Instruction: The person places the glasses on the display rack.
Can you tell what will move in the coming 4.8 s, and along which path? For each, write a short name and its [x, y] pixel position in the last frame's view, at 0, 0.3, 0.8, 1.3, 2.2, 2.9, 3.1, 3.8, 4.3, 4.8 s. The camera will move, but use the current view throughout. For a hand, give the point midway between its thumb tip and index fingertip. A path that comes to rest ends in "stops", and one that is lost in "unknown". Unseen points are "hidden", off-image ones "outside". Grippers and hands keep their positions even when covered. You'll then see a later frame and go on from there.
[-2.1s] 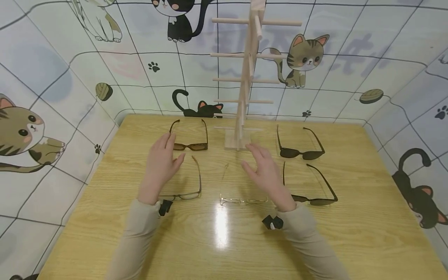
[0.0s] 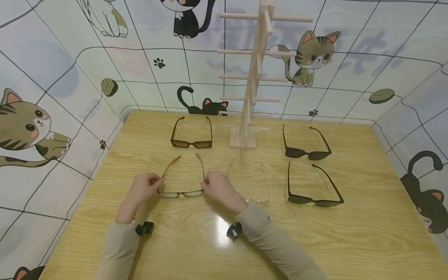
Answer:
gray-framed eyeglasses with orange temple tips: [181, 193] [182, 193] [185, 189] [196, 184] [223, 176] [237, 170] [238, 166] [242, 148] [242, 141] [243, 139]
left hand: [165, 181] [165, 181] [168, 177] [179, 170] [206, 162] [219, 154] [221, 151] [224, 135] [224, 130] [225, 129]
right hand: [207, 186] [208, 186] [211, 181] [221, 175] [249, 169] [263, 164] [264, 160] [267, 143] [266, 136] [266, 134]

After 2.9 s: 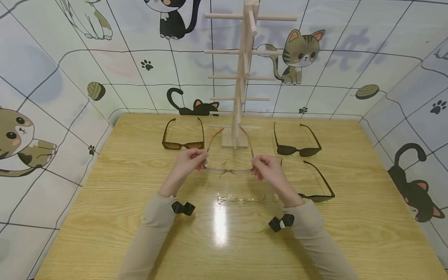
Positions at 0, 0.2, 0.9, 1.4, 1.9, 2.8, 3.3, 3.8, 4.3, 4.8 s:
gray-framed eyeglasses with orange temple tips: [228, 170] [230, 166] [233, 148] [233, 141] [234, 139] [234, 141] stops
left hand: [211, 155] [212, 152] [215, 136] [215, 130] [216, 130] [217, 132] stops
right hand: [255, 163] [256, 159] [257, 142] [257, 135] [256, 133] [257, 135] stops

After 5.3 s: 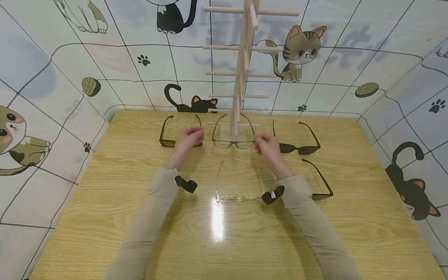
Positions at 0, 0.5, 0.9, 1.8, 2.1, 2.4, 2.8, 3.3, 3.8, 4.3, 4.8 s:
brown sunglasses: [178, 142] [178, 142] [178, 142] [178, 142] [178, 142] [178, 142] [178, 142] [180, 142] [179, 142] [175, 148] [171, 148]
left hand: [206, 129] [192, 133] [183, 135] [164, 138] [159, 138] [158, 138] [159, 137] [160, 136] [160, 138] [157, 141] [153, 142]
right hand: [256, 138] [245, 143] [238, 147] [222, 154] [215, 155] [206, 153] [204, 146] [202, 140] [201, 138] [199, 143] [198, 142]

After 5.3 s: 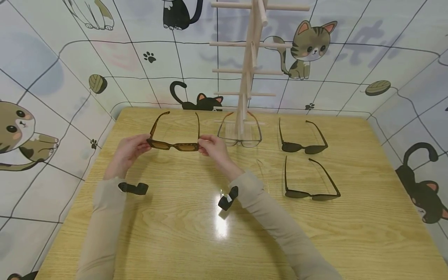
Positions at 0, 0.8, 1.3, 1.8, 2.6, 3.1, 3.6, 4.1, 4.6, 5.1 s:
brown sunglasses: [172, 145] [181, 146] [197, 147] [216, 147] [232, 143] [239, 135] [242, 128] stops
left hand: [152, 137] [158, 135] [174, 133] [192, 131] [209, 127] [215, 121] [219, 116] [220, 117] [220, 120] [218, 120]
right hand: [201, 138] [213, 139] [230, 140] [249, 140] [266, 138] [271, 130] [273, 122] stops

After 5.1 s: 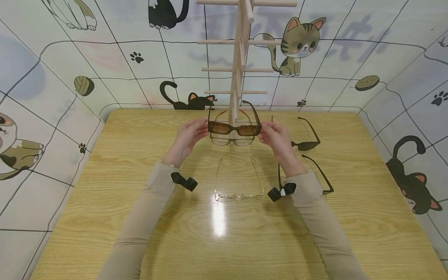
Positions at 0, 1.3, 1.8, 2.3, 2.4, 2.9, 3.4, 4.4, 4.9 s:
thin gold-framed eyeglasses: [239, 196] [239, 196] [239, 196] [239, 196] [239, 196] [239, 196] [238, 196] [234, 194] [235, 187]
left hand: [209, 120] [201, 136] [203, 146] [208, 160] [209, 162] [215, 174] [222, 185] [216, 179] [214, 171]
right hand: [264, 124] [265, 149] [263, 161] [265, 170] [265, 172] [266, 178] [263, 183] [260, 181] [263, 172]

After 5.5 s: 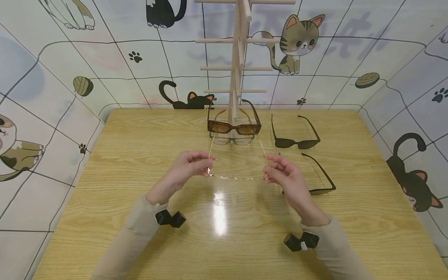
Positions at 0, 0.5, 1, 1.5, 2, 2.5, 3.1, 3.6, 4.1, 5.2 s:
thin gold-framed eyeglasses: [238, 178] [238, 172] [238, 154] [236, 137] [231, 118] [233, 112] stops
left hand: [216, 162] [216, 156] [214, 137] [212, 118] [208, 101] [209, 96] [212, 102] [212, 104] [207, 109] [215, 142]
right hand: [268, 162] [270, 156] [269, 138] [266, 119] [260, 105] [262, 100] [260, 102] [262, 103] [268, 108] [279, 139]

